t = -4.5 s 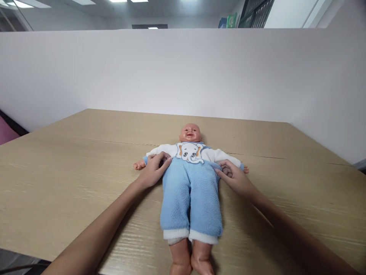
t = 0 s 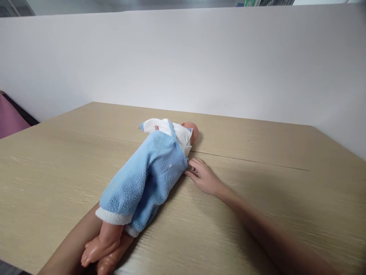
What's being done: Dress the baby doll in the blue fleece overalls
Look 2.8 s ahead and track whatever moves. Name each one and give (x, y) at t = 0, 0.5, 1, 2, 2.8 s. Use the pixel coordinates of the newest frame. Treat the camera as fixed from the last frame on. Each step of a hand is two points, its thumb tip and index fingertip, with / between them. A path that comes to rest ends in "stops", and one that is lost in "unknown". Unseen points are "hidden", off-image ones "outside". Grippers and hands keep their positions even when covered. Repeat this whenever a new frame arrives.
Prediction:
baby doll in blue overalls: hidden hidden (171, 174) (202, 188) (200, 186)
right hand: (186, 172)/(189, 174) (211, 190)/(208, 187) (220, 196)/(219, 196) (260, 167)/(239, 164) unknown

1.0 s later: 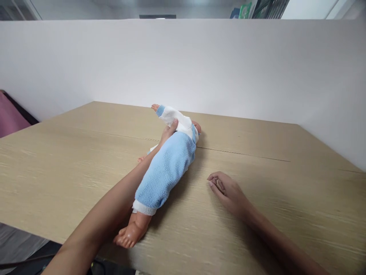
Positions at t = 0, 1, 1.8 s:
baby doll in blue overalls: (169, 164) (196, 177) (194, 176)
left hand: (179, 116)/(184, 122) (227, 153)/(226, 143) (175, 144)/(174, 151)
right hand: (211, 182)/(210, 182) (246, 158)/(229, 156) unknown

